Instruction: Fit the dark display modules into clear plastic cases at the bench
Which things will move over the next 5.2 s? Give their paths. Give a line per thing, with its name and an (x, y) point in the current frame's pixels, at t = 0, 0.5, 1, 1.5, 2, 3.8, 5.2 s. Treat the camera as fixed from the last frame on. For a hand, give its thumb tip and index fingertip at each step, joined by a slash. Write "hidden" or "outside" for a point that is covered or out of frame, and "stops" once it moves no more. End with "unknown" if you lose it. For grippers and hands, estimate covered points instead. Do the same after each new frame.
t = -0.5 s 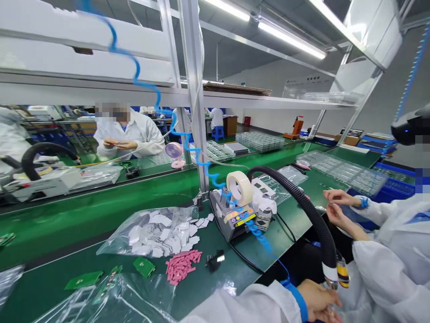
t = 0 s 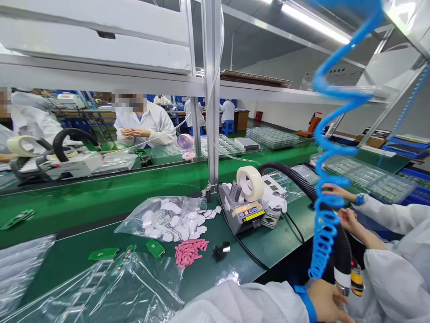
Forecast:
dark display module: hidden hidden (164, 301) (144, 304) (158, 296) (162, 299) (170, 299)
clear plastic case: hidden hidden outside outside outside outside (137, 322)
left hand: outside/(351, 311) (249, 316)/(256, 310) outside/(158, 319) outside/(132, 322) outside/(158, 310) outside/(161, 309) (125, 310)/(155, 317)

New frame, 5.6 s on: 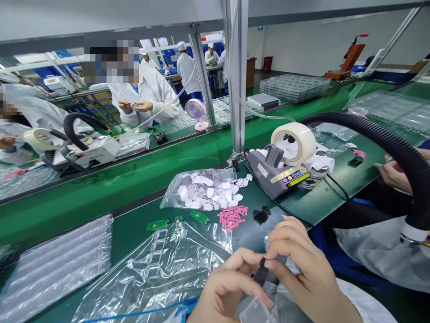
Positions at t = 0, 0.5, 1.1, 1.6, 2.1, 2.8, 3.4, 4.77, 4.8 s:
dark display module: (261, 272) (267, 273) (269, 269) (254, 249) (265, 260) (271, 250) (231, 261) (203, 270) (204, 270)
clear plastic case: (256, 313) (269, 315) (273, 308) (238, 265) (251, 276) (247, 264) (230, 264) (203, 268) (204, 268)
left hand: outside/(272, 308) outside/(283, 304) outside/(287, 299) (228, 253)/(248, 258) (240, 265)/(262, 269) (241, 275)/(245, 249) (239, 267)/(225, 262) (192, 261)/(214, 248) (194, 262)/(215, 248)
right hand: (270, 257)/(271, 263) (273, 255)/(273, 267) (276, 254)/(276, 266) (284, 241)/(287, 255) (264, 279)/(257, 254) (277, 263)/(279, 245) (238, 270)/(245, 261) (245, 227)/(245, 232) (248, 227)/(248, 233)

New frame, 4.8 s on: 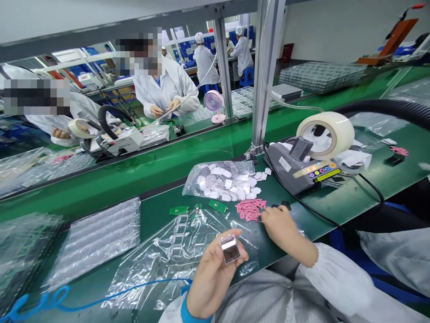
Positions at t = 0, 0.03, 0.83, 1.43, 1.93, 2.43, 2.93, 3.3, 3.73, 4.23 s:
dark display module: (230, 251) (231, 251) (261, 262) (247, 250) (253, 250) (262, 263) (272, 264) (253, 245) (282, 265) (281, 267)
clear plastic case: (230, 249) (231, 249) (261, 262) (247, 250) (253, 249) (262, 262) (272, 263) (252, 244) (282, 263) (281, 266)
small pink connector strip: (263, 215) (263, 215) (257, 250) (242, 241) (248, 239) (258, 249) (265, 251) (249, 234) (277, 250) (280, 254)
small white backing sheet: hidden hidden hidden (255, 192) (263, 192) (278, 248) (271, 241) (267, 231) (295, 248) (311, 236)
left hand: (220, 242)/(239, 233) (222, 242)/(240, 233) (257, 255)/(267, 259) (237, 243)/(249, 238) (243, 241)/(255, 238) (249, 253)/(264, 248) (263, 258)/(273, 250) (242, 235)/(259, 234) (270, 253)/(287, 251) (269, 248)/(295, 260)
right hand: (264, 218)/(264, 223) (268, 218)/(267, 224) (265, 248)/(267, 255) (255, 189)/(257, 187) (256, 189)/(258, 187) (277, 243)/(266, 238) (278, 241)/(266, 238) (301, 239)/(304, 247) (308, 245)/(283, 238) (312, 237)/(297, 222)

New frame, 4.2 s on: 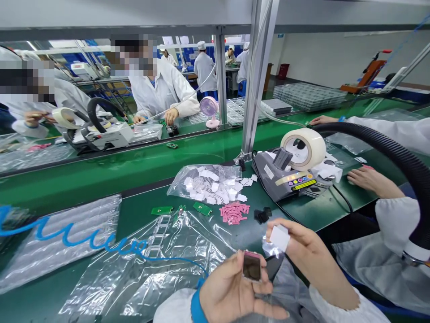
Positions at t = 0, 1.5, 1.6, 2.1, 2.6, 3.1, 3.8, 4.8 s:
dark display module: (251, 267) hidden hidden (252, 257) (250, 247) (240, 244) (179, 249) hidden
clear plastic case: (251, 266) (261, 294) (258, 274) (252, 257) (250, 247) (240, 244) (179, 249) hidden
small pink connector strip: (252, 255) (264, 286) (261, 277) (254, 253) hidden hidden hidden hidden
small white backing sheet: (279, 238) (257, 298) (257, 275) (254, 267) (251, 257) hidden hidden hidden
green circuit board: (202, 209) (202, 209) (202, 209) (202, 209) (202, 209) (202, 209) (200, 211) (218, 265)
left hand: (242, 249)/(265, 261) (249, 278)/(270, 265) (257, 273)/(261, 253) (256, 258)/(248, 265) (246, 240)/(246, 245) (236, 239)/(233, 250) (178, 243)/(177, 250) (228, 284)/(193, 227)
right hand: (281, 239)/(270, 225) (274, 314)/(254, 282) (261, 286)/(263, 270) (297, 209)/(288, 209) (271, 238)/(277, 250) (243, 241)/(249, 255) (204, 218)/(208, 216) (237, 270)/(226, 260)

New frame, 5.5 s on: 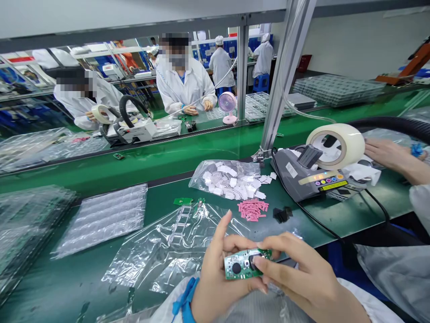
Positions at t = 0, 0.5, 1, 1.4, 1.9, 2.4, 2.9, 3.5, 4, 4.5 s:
green circuit board: (247, 264) (252, 261) (257, 262) (259, 256) (256, 259) (256, 260) (258, 257) (259, 237) (262, 239) (256, 238)
left hand: (269, 290)/(230, 216) (265, 275)/(239, 220) (264, 281)/(236, 217) (269, 281)/(240, 215) (270, 285)/(240, 217) (266, 282)/(236, 220) (263, 278)/(232, 229) (258, 246)/(245, 207) (260, 246)/(269, 241) (254, 238)/(260, 240)
right hand: (275, 268)/(258, 264) (272, 262)/(258, 257) (279, 270)/(261, 263) (283, 267)/(265, 260) (270, 265)/(265, 256) (275, 282)/(262, 258) (286, 279)/(263, 260) (272, 240)/(264, 234) (274, 245)/(267, 240) (266, 242)/(259, 240)

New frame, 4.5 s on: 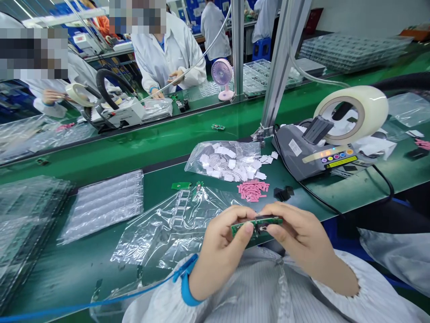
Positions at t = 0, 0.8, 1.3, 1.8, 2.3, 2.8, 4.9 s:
green circuit board: (256, 226) (178, 133) (140, 142) stops
left hand: (254, 222)/(260, 223) (193, 138)/(194, 141) (157, 135)/(154, 134) (171, 211)/(170, 210) (174, 228)/(172, 227) (145, 218)/(139, 221) unknown
right hand: (267, 225)/(259, 223) (258, 203)/(254, 186) unknown

